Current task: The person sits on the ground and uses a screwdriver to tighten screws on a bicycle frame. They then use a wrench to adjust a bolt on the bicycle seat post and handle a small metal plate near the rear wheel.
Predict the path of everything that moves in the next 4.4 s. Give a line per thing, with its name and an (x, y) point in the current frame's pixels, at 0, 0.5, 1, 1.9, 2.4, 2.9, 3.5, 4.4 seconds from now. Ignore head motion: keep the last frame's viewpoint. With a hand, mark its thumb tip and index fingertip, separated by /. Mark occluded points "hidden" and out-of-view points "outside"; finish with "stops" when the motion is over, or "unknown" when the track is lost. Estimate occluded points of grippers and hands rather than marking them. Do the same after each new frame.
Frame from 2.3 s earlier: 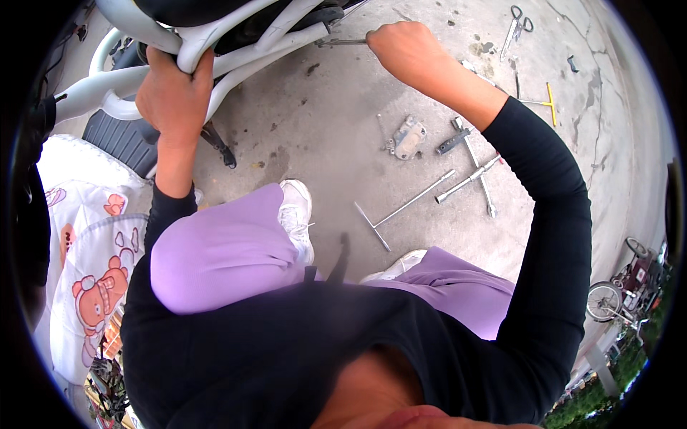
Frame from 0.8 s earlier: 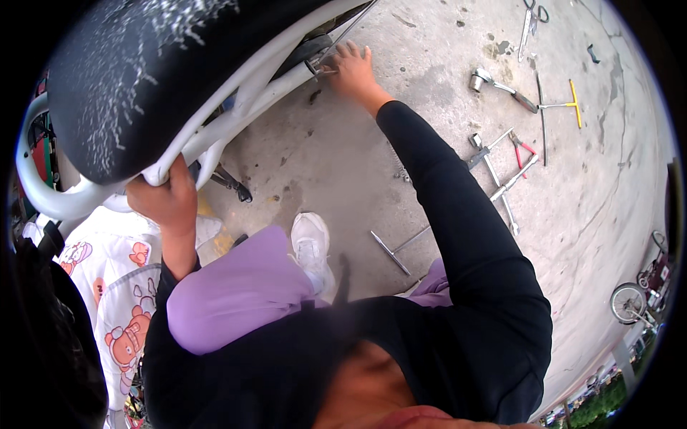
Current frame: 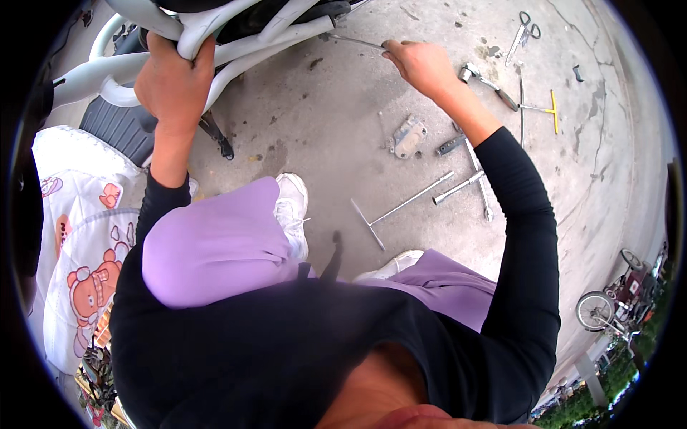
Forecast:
silver open-end wrench: (363, 43) (354, 26) (353, 36) (362, 46) (346, 19) (360, 30) (336, 47) (343, 21)
left hand: (212, 33)/(174, 31) (211, 28)/(175, 23) (193, 51)/(166, 36) (199, 31)/(169, 25) (208, 28)/(172, 23) (190, 48)/(165, 41) (187, 43)/(168, 36) (211, 26)/(178, 19)
right hand: (390, 56)/(396, 52) (379, 24)/(384, 24) (366, 23)/(375, 27) (381, 59)/(390, 58) (362, 34)/(369, 32) (382, 25)/(391, 27) (340, 49)/(350, 50) (361, 17)/(370, 14)

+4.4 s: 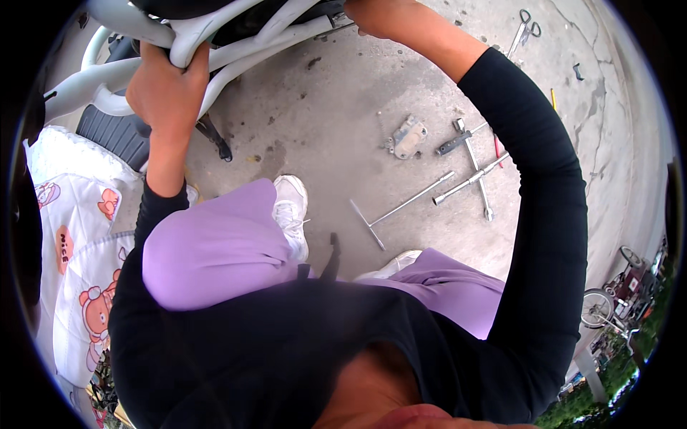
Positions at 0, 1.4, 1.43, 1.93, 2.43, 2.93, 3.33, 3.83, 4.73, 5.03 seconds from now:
silver open-end wrench: (340, 24) (357, 46) (358, 45) (361, 32) (369, 30) (361, 29) (357, 32) (364, 39) (376, 50) (366, 50)
left hand: (204, 40)/(168, 33) (199, 53)/(163, 47) (200, 52)/(164, 46) (203, 54)/(165, 50) (211, 56)/(176, 44) unknown
right hand: (358, 20)/(368, 17) (381, 56)/(382, 47) (381, 54)/(382, 46) (378, 38)/(387, 30) (384, 31)/(391, 25) (395, 19)/(395, 22) (390, 21)/(391, 26) (384, 21)/(383, 24) (390, 58)/(400, 60) (384, 61)/(399, 61)

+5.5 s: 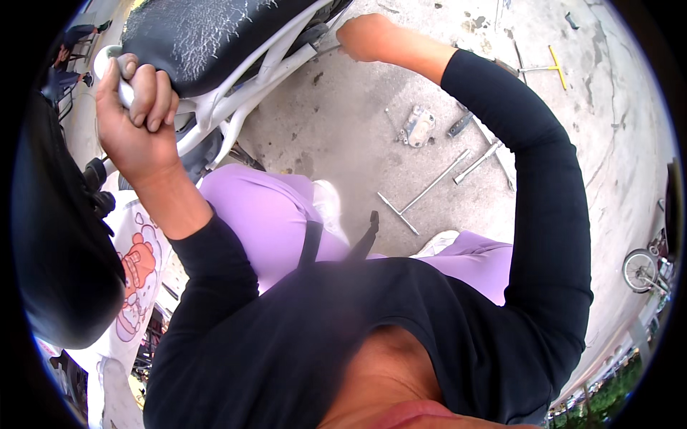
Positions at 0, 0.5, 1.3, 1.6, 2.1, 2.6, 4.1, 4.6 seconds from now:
silver open-end wrench: (331, 41) (343, 50) (343, 43) (334, 41) (347, 39) (347, 59) hidden (327, 41)
left hand: (112, 64)/(132, 69) (137, 77)/(150, 59) (128, 87)/(136, 69) (127, 81)/(136, 64) (128, 91)/(141, 63) (125, 72)/(136, 63) (142, 67)/(145, 65) (127, 80)/(139, 68)
right hand: (346, 49)/(355, 44) (358, 26)/(357, 28) (370, 27)/(371, 28) (365, 25)/(368, 25) (366, 26)/(370, 26) (368, 60)/(377, 53) (345, 9)/outside (346, 18)/(346, 20)

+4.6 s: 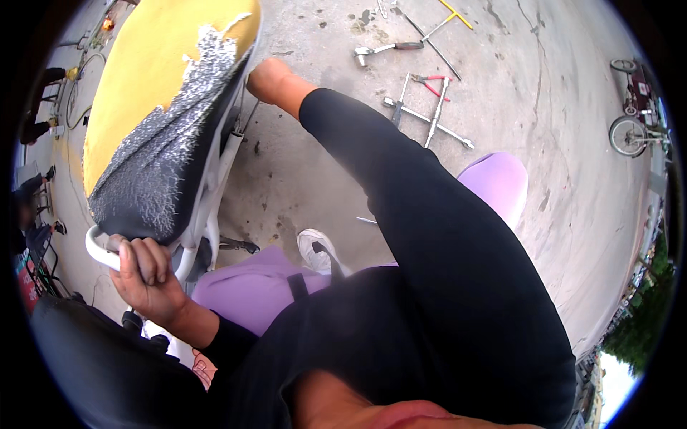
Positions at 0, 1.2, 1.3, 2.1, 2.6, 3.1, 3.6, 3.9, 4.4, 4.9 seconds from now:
silver open-end wrench: (252, 114) (365, 86) (366, 92) stops
small gray metal plate: (364, 145) (364, 145) (364, 145) (364, 145) (364, 145) (364, 145) (364, 145) (364, 145) (363, 138) (323, 213)
left hand: (123, 245)/(127, 234) (327, 179)/(298, 155) (327, 178)/(298, 149) (329, 185)/(310, 147) (329, 183)/(309, 144) (327, 185)/(308, 146) (326, 182)/(309, 145) (327, 174)/(310, 143) (356, 127)/(349, 126) (331, 184)/(327, 187)
right hand: (257, 86)/(259, 87) (378, 102)/(379, 98) (383, 98)/(383, 95) (380, 17)/(380, 16) (391, 24)/(390, 21) (383, 22)/(382, 21) (385, 32)/(384, 30) (375, 123)/(369, 115) (387, 177)/(383, 173) (344, 192)/(342, 196)

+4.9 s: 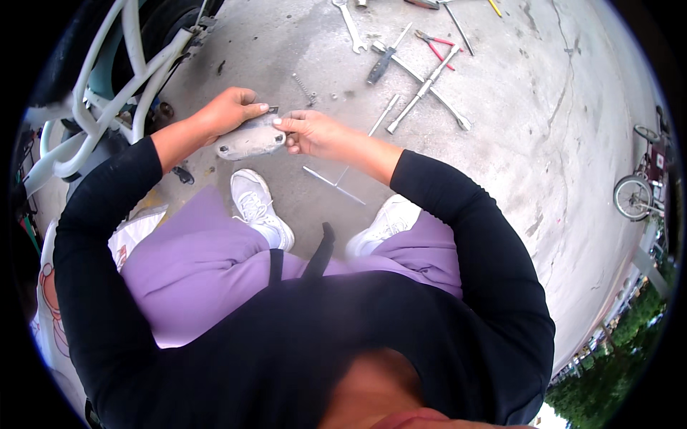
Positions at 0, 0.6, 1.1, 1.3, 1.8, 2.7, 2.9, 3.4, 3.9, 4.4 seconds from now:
small gray metal plate: (251, 137) (234, 128) (241, 127) (246, 135) (255, 138) (224, 100) (224, 100) (222, 99) (204, 75) (194, 66)
dark-handled screwdriver: (388, 56) (388, 56) (388, 56) (388, 56) (388, 56) (268, 98) (268, 99) (265, 95) (258, 75) (246, 70)
left hand: (272, 106)/(269, 112) (219, 124)/(228, 123) (229, 121)/(233, 122) (237, 128)/(240, 131) (246, 132)/(249, 135) (212, 99)/(215, 101) (212, 99)/(215, 101) (210, 97)/(213, 98) (192, 82)/(194, 78) (180, 77)/(185, 73)
right hand: (285, 118)/(284, 125) (254, 112)/(252, 116) (262, 109)/(264, 102) (264, 120)/(269, 115) (296, 105)/(311, 91) (282, 117)/(282, 100) (281, 118)/(281, 99) (285, 121)/(277, 96) (265, 95)/(267, 82) (248, 90)/(250, 81)

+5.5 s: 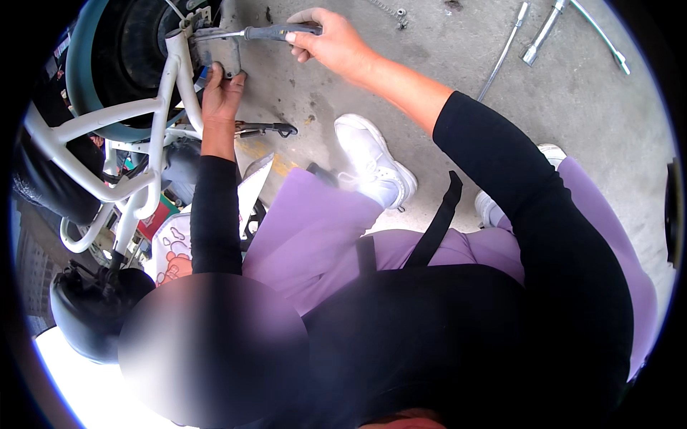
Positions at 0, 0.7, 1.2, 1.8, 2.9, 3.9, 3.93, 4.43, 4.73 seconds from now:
small gray metal plate: (218, 54) (221, 52) (230, 44) (225, 56) (237, 54) (236, 33) (235, 34) (232, 40) (229, 44)
dark-handled screwdriver: (258, 33) (254, 39) (258, 37) (260, 33) (273, 37) (249, 40) (249, 41) (282, 28) (252, 37)
left hand: (214, 66)/(216, 61) (214, 65)/(214, 65) (220, 60)/(219, 61) (227, 59)/(226, 60) (229, 59)/(224, 57) (225, 53)/(228, 47) (225, 53)/(228, 47) (227, 56)/(229, 49) (224, 59)/(227, 53)
right hand: (289, 38)/(291, 28) (297, 29)/(299, 35) (313, 16)/(305, 26) (317, 23)/(314, 25) (329, 24)/(329, 38) (295, 31)/(296, 37) (296, 31)/(295, 38) (333, 27)/(328, 30) (307, 33)/(310, 26)

